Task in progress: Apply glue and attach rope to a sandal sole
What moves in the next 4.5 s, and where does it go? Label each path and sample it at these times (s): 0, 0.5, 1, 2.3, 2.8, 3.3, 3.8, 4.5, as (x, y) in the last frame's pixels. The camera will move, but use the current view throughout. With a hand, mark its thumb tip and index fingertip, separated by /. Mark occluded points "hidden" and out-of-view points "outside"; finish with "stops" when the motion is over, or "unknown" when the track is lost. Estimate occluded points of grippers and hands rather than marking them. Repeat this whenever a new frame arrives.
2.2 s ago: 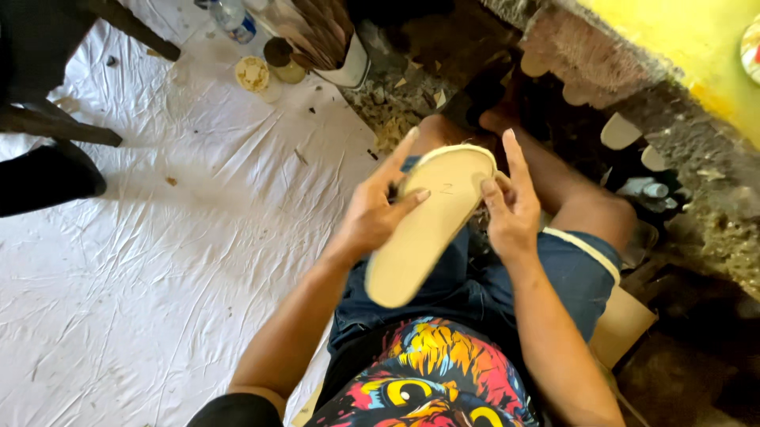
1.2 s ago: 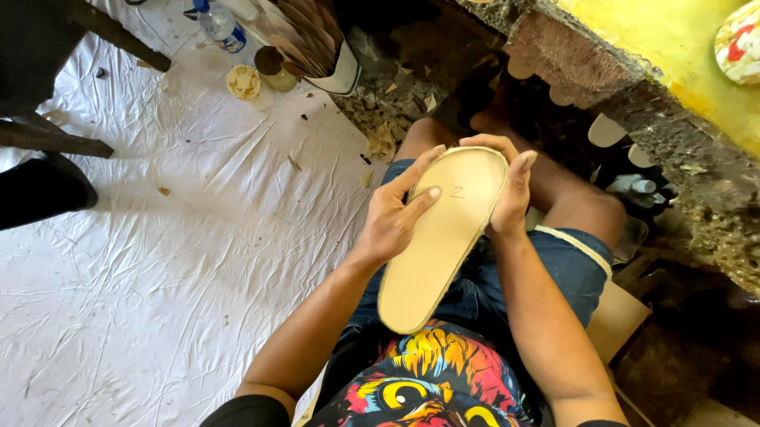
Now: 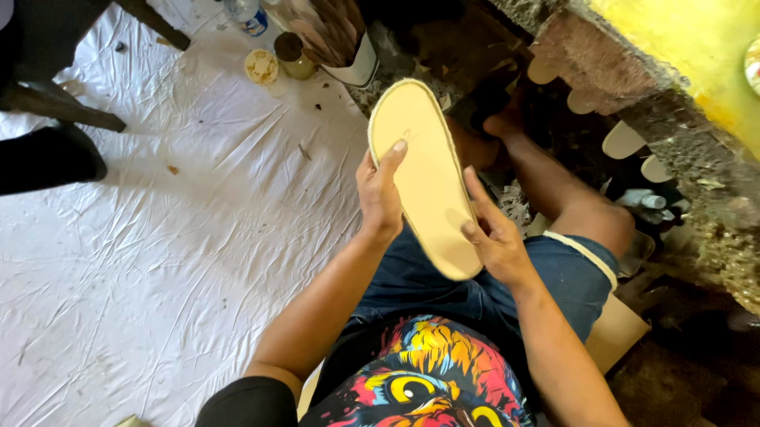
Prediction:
rope-edged sandal sole marked 2: (424, 178) (444, 204) (444, 207) (403, 201) (388, 184) (409, 202) (407, 204) (424, 203)
left hand: (405, 140)/(399, 134) (440, 170)/(431, 160) (446, 184)/(436, 171) (376, 163)/(355, 133) (380, 164)/(367, 145) (358, 157)/(352, 140) (374, 159)/(377, 124) (405, 149)/(403, 118)
right hand: (468, 222)/(475, 179) (488, 188)/(486, 174) (480, 191)/(484, 188) (419, 240)/(431, 210) (402, 188)/(395, 180) (434, 259)/(442, 214) (424, 272)/(432, 231) (447, 262)/(448, 233)

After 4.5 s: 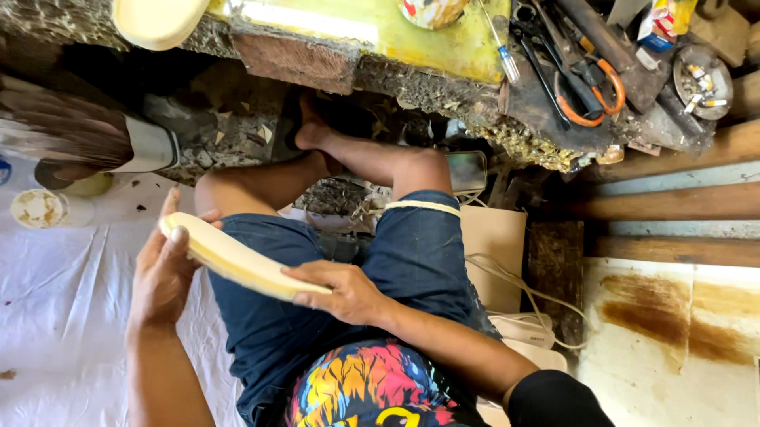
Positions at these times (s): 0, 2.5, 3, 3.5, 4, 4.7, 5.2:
rope-edged sandal sole marked 2: (243, 261) hidden hidden (234, 264) (269, 242) (280, 269) (267, 270)
right hand: (300, 298)/(286, 272) (710, 97)/(728, 90) (709, 126)/(724, 116) (691, 95)/(706, 97) (580, 180)/(576, 188) (318, 292)/(304, 263) (257, 243)/(248, 230)

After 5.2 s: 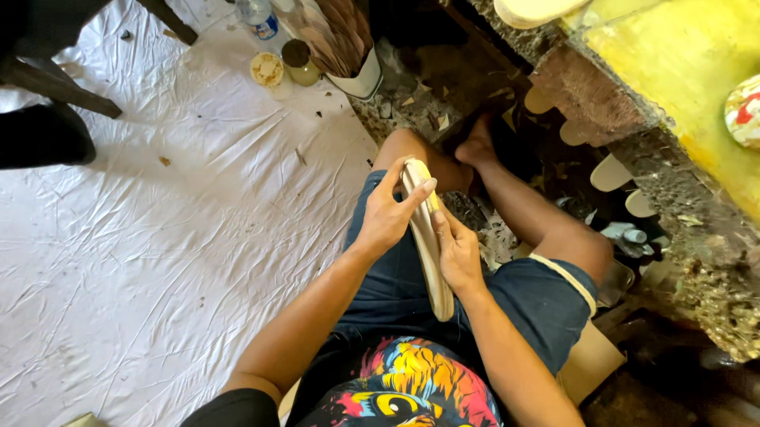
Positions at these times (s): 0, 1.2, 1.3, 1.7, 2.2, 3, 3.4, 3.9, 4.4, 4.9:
rope-edged sandal sole marked 2: (427, 237) (430, 245) (433, 242) (437, 259) (435, 229) (436, 195) (678, 33) outside outside outside
rope-edged sandal sole: (537, 9) (537, 9) (537, 9) (537, 9) (537, 9) (537, 9) (537, 9) (537, 9) outside outside
left hand: (438, 181)/(407, 154) (415, 164)/(455, 160) (411, 158)/(460, 158) (435, 160)/(449, 175) (412, 130)/(458, 151) (434, 166)/(420, 150) (414, 164)/(413, 146) (434, 107)/(447, 98) (498, 22)/outside (526, 36)/(524, 13)
right hand: (437, 212)/(432, 196) (458, 261)/(477, 217) (476, 249)/(508, 199) (451, 196)/(464, 150) (488, 256)/(492, 189) (441, 276)/(458, 237) (605, 145)/(644, 120) (616, 31)/(621, 31) (561, 35)/(593, 8) (552, 111)/(602, 83)

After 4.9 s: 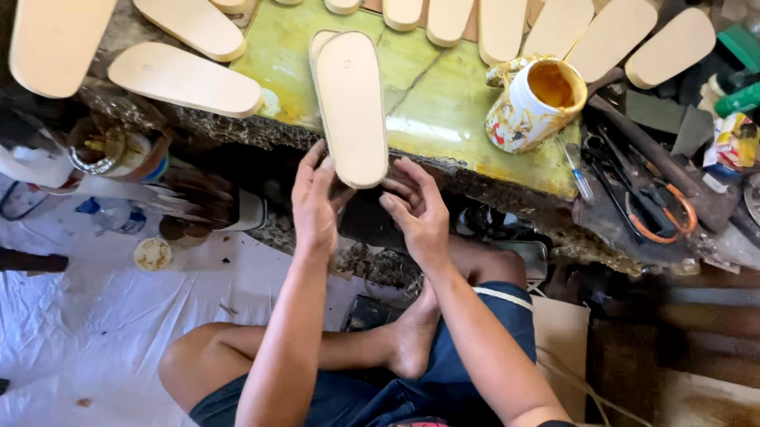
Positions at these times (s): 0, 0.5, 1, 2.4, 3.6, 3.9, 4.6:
rope-edged sandal sole marked 2: (353, 109) (324, 100) (321, 152) stops
rope-edged sandal sole: (332, 101) (331, 120) hidden hidden hidden hidden hidden
long braided jute rope: (505, 297) (505, 297) (492, 271) (370, 359) (384, 354) (390, 362) (513, 325)
left hand: (327, 162)/(319, 143) (269, 145)/(272, 133) (432, 311)/(438, 301) (435, 266)/(487, 306) (469, 254)/(506, 304) (468, 257)/(501, 303) (489, 341)/(487, 345)
right hand: (381, 197)/(402, 162) (400, 242)/(402, 223) (491, 284)/(497, 278) (564, 339)/(553, 337) (528, 348)/(517, 326) (525, 335)/(525, 326) (552, 287)/(564, 272)

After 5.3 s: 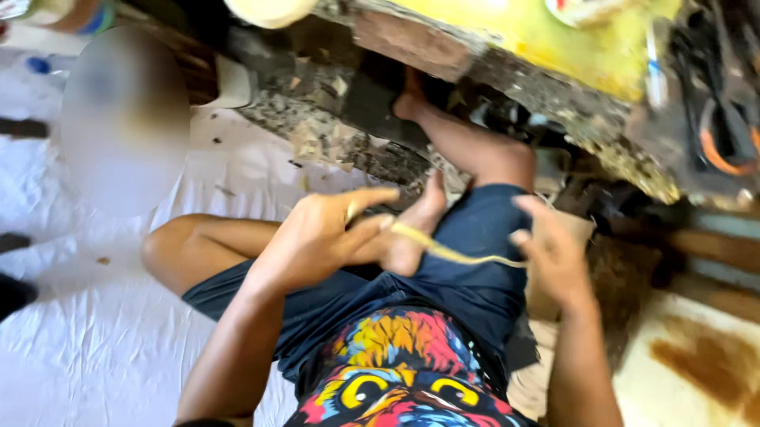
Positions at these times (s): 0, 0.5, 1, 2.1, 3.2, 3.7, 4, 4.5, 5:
long braided jute rope: (442, 251) (367, 228) (302, 219) (459, 209) (427, 198) (423, 199) (427, 203) (363, 209) (361, 211)
small screwdriver: (654, 71) (654, 71) (654, 71) (654, 71) outside outside outside (406, 168) (386, 165)
left hand: (388, 222)/(395, 196) (19, 139)/(57, 103) outside/(17, 103) (317, 189)/(334, 157) (317, 175)/(316, 166) (327, 175)/(325, 170) (336, 168)/(332, 154) (320, 173)/(320, 166) (320, 181)/(315, 167)
right hand: (519, 235)/(519, 202) (560, 206)/(550, 198) (539, 197)/(532, 185) (301, 161)/(300, 154) outside outside outside (407, 176)/(399, 172) (384, 168)/(376, 160)

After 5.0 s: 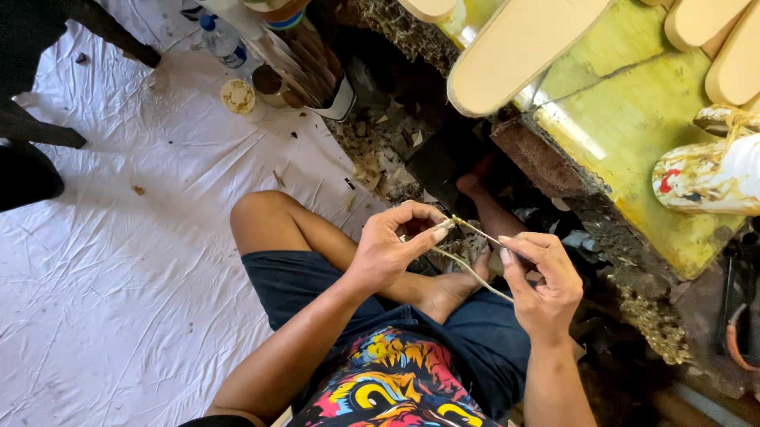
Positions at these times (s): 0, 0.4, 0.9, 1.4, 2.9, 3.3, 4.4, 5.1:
long braided jute rope: (468, 269) (468, 268) (467, 265) (470, 264) (513, 283) (509, 284) hidden (406, 224)
small screwdriver: (496, 242) (498, 242) (498, 243) (497, 242) (728, 257) (736, 248) outside outside
left hand: (445, 232)/(443, 219) (443, 232)/(441, 220) (440, 231)/(438, 220) (442, 231)/(438, 219) (434, 229)/(430, 205) (439, 237)/(437, 212) unknown
right hand: (504, 246)/(503, 239) (505, 245)/(505, 238) (505, 247)/(506, 239) (502, 246)/(503, 239) (716, 265)/(728, 261) (730, 248)/(744, 246) outside outside

